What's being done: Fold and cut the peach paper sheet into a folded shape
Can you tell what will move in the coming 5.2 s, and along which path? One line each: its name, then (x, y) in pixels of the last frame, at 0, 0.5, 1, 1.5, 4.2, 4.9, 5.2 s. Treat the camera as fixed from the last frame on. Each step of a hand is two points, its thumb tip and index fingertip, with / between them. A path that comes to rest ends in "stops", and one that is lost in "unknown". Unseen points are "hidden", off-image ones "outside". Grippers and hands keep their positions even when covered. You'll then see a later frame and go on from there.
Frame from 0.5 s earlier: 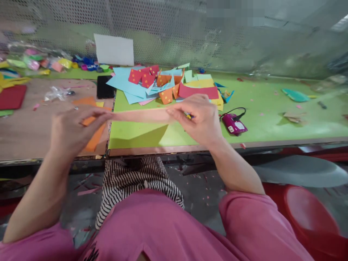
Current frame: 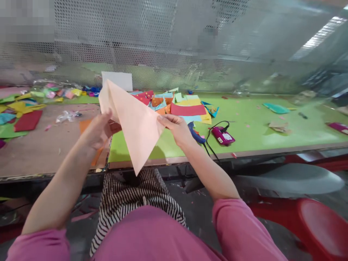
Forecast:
peach paper sheet: (136, 127) (138, 151) (129, 150) (125, 152) (102, 139) (98, 158) (98, 158)
yellow and red scissors: (180, 132) (180, 132) (180, 132) (180, 132) (147, 183) (161, 206) (164, 209)
blue glue gun: (196, 134) (196, 134) (189, 133) (205, 133) (204, 136) stops
left hand: (112, 105)/(119, 110) (142, 141)/(138, 139) (132, 141)/(127, 140) (127, 143)/(123, 145) (88, 127)/(100, 127) (104, 168)/(106, 161) (108, 175)/(105, 166)
right hand: (156, 117)/(155, 121) (151, 144)/(155, 150) (193, 140)/(193, 132) (210, 136)/(210, 132) (144, 191)/(129, 190) (145, 205)/(142, 210) (148, 209)/(142, 212)

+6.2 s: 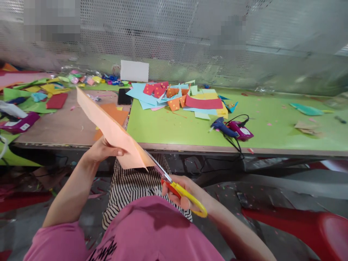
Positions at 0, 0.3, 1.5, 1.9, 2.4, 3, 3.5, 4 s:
peach paper sheet: (117, 134) (117, 138) (130, 157) (134, 162) (133, 162) (134, 165) (140, 172) (144, 176)
yellow and red scissors: (174, 186) (176, 189) (172, 192) (172, 191) (172, 190) (170, 191) (167, 188) (169, 187)
left hand: (124, 150)/(122, 145) (122, 145)/(120, 144) (124, 148)/(122, 147) (127, 152)/(124, 149) (127, 155)/(124, 152) (125, 147)/(123, 147) (131, 153)/(128, 151) (133, 155)/(131, 151)
right hand: (177, 204)/(165, 195) (165, 199)/(162, 196) (173, 213)/(160, 201) (185, 214)/(162, 198) (187, 216)/(161, 197) (179, 214)/(163, 200) (177, 213)/(165, 197) (178, 210)/(161, 198)

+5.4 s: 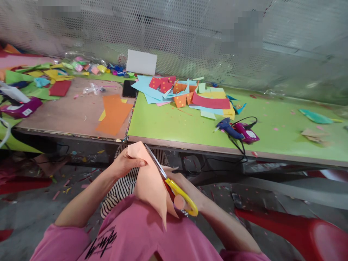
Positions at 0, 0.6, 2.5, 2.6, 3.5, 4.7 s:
peach paper sheet: (151, 185) (163, 182) (180, 118) (188, 123) (186, 123) (167, 125)
peach paper strip: hidden (145, 165) hidden (136, 98) stops
yellow and red scissors: hidden (181, 155) (163, 116) (163, 116) (150, 104) (160, 104)
left hand: (146, 163)/(143, 157) (146, 150)/(142, 146) unknown

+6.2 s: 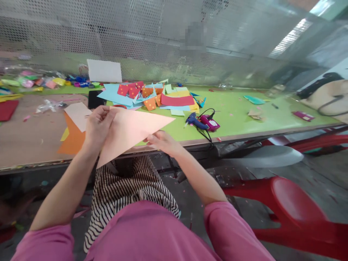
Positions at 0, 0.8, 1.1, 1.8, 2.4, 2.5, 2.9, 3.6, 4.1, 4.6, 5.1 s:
peach paper sheet: (130, 130) (143, 120) (133, 122) (111, 126) (109, 128) (106, 129) (105, 129) (144, 135) stops
right hand: (142, 136)/(138, 136) (146, 121)/(137, 122) unknown

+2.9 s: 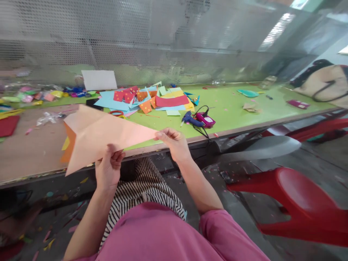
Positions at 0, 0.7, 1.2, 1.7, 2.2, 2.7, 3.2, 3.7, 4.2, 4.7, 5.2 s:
peach paper sheet: (102, 135) (142, 137) (142, 137) (142, 136) (142, 137) (146, 134) (146, 138) (137, 138) (139, 138) (139, 136) (139, 131)
left hand: (110, 142)/(109, 147) (120, 142)/(119, 138) (130, 145)/(129, 136) (129, 142)/(130, 132) (126, 140)/(127, 136) (136, 161)/(131, 144) (131, 164)/(139, 158) (128, 155)/(133, 140) (109, 143)/(114, 133) (132, 147)/(134, 148) (132, 141)/(132, 144)
right hand: (155, 131)/(159, 136) (169, 130)/(171, 131) (159, 136)/(162, 132) (159, 137)/(161, 131) (160, 135)/(160, 133) (166, 127)/(168, 128) (159, 128)/(163, 127) (145, 134)/(146, 124) (145, 147)/(148, 146) (147, 145)/(146, 147) (146, 139)/(149, 141)

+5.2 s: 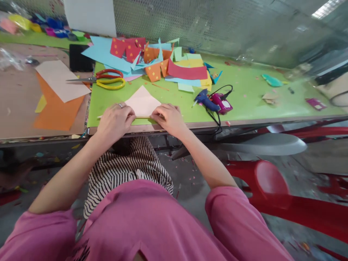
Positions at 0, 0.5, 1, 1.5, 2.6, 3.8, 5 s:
left hand: (133, 115)/(132, 118) (132, 115)/(127, 117) (117, 113)/(108, 117) (105, 110)/(102, 105) (155, 141)/(148, 117) (136, 124)/(133, 125) (135, 121)/(129, 125)
right hand: (150, 115)/(152, 118) (151, 117)/(154, 118) (157, 117)/(163, 120) (158, 117)/(163, 120) (184, 115)/(184, 118) (150, 127)/(148, 122) (152, 121)/(153, 123)

